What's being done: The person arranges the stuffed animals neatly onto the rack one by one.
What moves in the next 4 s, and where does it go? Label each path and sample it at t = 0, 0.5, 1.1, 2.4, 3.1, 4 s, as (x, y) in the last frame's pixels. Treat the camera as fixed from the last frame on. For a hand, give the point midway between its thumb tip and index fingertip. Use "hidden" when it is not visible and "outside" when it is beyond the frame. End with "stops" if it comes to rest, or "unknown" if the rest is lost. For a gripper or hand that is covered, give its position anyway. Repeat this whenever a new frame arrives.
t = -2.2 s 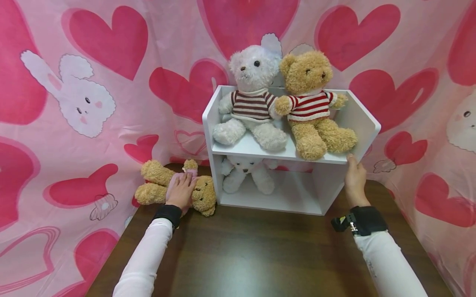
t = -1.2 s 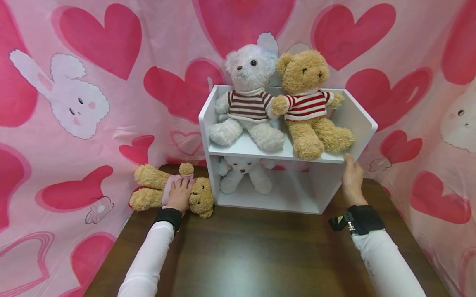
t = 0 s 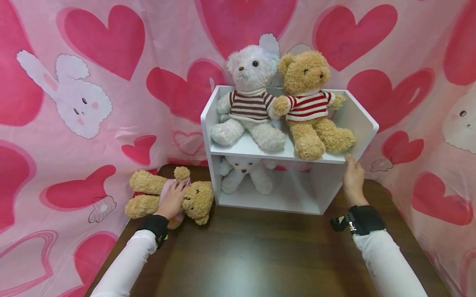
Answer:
tan teddy bear in pink shirt: (174, 199) (174, 203) (187, 206) (226, 205) (250, 204) (272, 198)
left hand: (184, 196) (183, 204) (195, 202) (227, 192) (251, 190) (271, 186)

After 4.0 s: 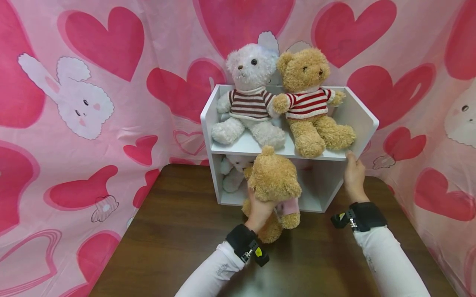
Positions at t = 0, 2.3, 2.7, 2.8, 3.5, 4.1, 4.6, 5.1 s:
tan teddy bear in pink shirt: (273, 196) hidden hidden hidden (295, 177) stops

